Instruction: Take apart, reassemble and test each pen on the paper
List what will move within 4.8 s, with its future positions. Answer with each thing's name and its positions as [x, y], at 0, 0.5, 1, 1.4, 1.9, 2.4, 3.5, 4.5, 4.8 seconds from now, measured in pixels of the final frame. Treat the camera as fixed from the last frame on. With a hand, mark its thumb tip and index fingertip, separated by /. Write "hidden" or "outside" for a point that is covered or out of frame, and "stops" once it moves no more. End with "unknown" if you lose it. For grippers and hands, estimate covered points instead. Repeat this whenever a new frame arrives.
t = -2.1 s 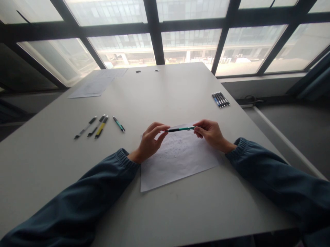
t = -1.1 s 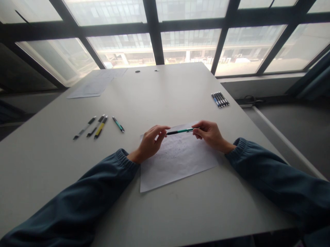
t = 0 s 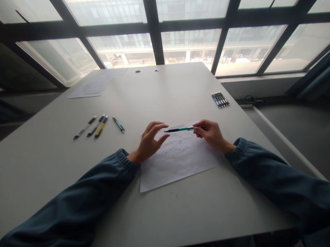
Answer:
green and black pen barrel: [182, 129] [182, 129] [182, 131] [186, 132] [193, 133] [194, 130] [192, 121] [187, 131] [187, 131]
thin ink refill: hidden hidden hidden hidden hidden [175, 134] [181, 139] stops
silver pen tip cone: [166, 131] [167, 131] [166, 134] [167, 136] [173, 137] [172, 134] hidden hidden hidden
left hand: [170, 136]/[168, 127] [167, 133]/[169, 127] [167, 133]/[169, 130] [167, 134]/[171, 132] [173, 140]/[176, 136] [171, 137]/[174, 135] [171, 140]/[175, 138] [172, 141]/[173, 141] [171, 141]/[173, 141]
right hand: [193, 128]/[194, 127] [193, 129]/[194, 128] [193, 130]/[194, 128] [189, 136]/[187, 130] [185, 137]/[183, 134] [193, 127]/[190, 131] [197, 123]/[195, 122] [187, 141]/[187, 140] [189, 140]/[190, 142]

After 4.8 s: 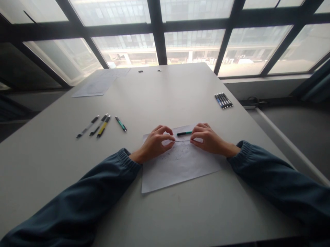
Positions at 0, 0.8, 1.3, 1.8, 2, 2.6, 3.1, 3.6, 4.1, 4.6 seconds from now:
thin ink refill: [184, 141] [191, 139] [191, 139] [191, 139] [191, 139] [191, 139] [191, 139] [191, 139] [189, 128] [189, 120]
small pen spring: hidden [176, 144] [176, 144] [176, 144] [176, 144] [176, 144] [176, 144] [177, 134] [176, 128] hidden
left hand: [173, 142]/[175, 142] [173, 141]/[174, 141] [168, 134]/[170, 140] [168, 134]/[169, 139] [170, 136]/[170, 139] [173, 141]/[173, 141] [175, 145]/[175, 144] [174, 134]/[174, 134] [174, 129]/[175, 130] [174, 127]/[174, 128]
right hand: [191, 141]/[192, 143] [199, 133]/[200, 136] [206, 127]/[206, 131] [207, 122]/[206, 127] [207, 122]/[206, 127] [207, 122]/[206, 127] [205, 124]/[204, 128] [197, 132]/[196, 131] [195, 128]/[193, 128] [193, 118]/[192, 121]

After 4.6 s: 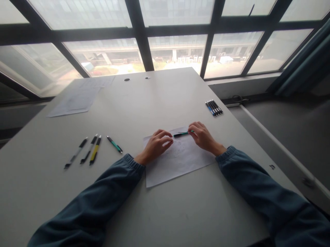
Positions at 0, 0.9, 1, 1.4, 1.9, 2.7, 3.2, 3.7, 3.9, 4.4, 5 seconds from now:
thin ink refill: [186, 133] [182, 136] [181, 136] [179, 139] [180, 137] [180, 135] [180, 136] [179, 137] [178, 138] [178, 139] [173, 135]
left hand: [172, 142]/[173, 143] [171, 139]/[171, 138] [171, 140]/[172, 139] [172, 141]/[174, 138] [173, 141]/[172, 132] [169, 134]/[168, 133] [170, 134]/[170, 135] [172, 138]/[172, 136] [171, 139]/[173, 137] [170, 140]/[171, 140] [166, 136]/[167, 136]
right hand: [189, 132]/[188, 134] [187, 135]/[187, 138] [186, 136]/[186, 138] [183, 140]/[183, 142] [185, 137]/[184, 140] [186, 135]/[185, 138] [185, 136]/[184, 139] [184, 138]/[183, 140] [184, 138]/[183, 141] [183, 140]/[180, 139] [184, 135]/[183, 134]

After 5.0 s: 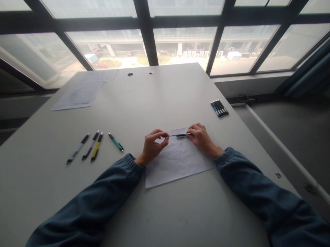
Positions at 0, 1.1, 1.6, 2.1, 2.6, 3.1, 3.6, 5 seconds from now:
right hand: [187, 135]/[186, 135] [193, 135]/[192, 135] [187, 139]/[186, 140] [187, 139]/[186, 140] [187, 140]/[186, 141] [186, 141]/[185, 141] [186, 141]/[186, 142] [190, 136]/[188, 129]

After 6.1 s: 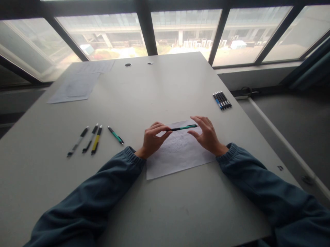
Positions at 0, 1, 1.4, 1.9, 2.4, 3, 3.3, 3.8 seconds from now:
left hand: [173, 132]/[172, 130] [174, 135]/[174, 132] [173, 133]/[170, 126] [173, 133]/[170, 133] [168, 129]/[168, 133] [172, 132]/[170, 133] [174, 134]/[172, 128] [172, 132]/[169, 136]
right hand: [188, 131]/[190, 118] [187, 135]/[187, 135] stops

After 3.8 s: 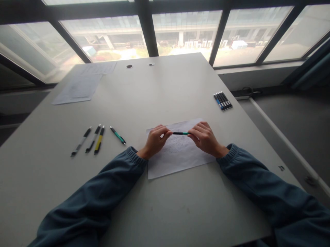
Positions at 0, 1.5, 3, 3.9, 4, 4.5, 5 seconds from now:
green and black pen barrel: [186, 134] [194, 127] [207, 123] [202, 128] [202, 128] [197, 131] [186, 138]
silver pen tip cone: [172, 133] [183, 137] [189, 124] [191, 128] [190, 128] [187, 124] [175, 134]
scribbled white paper sheet: [180, 148] [180, 148] [178, 141] [179, 141] [179, 141] [178, 147] [179, 147]
left hand: [173, 132]/[170, 137] [179, 146]/[181, 140] [181, 148]/[185, 135] [181, 147]/[185, 135] [181, 147]/[185, 135] [179, 144]/[182, 140] [177, 132]/[175, 131]
right hand: [188, 136]/[188, 135] [206, 114]/[203, 120] [199, 118]/[201, 123] [192, 127]/[195, 130] [192, 127]/[194, 130] [190, 129]/[188, 126] [180, 139]/[180, 136]

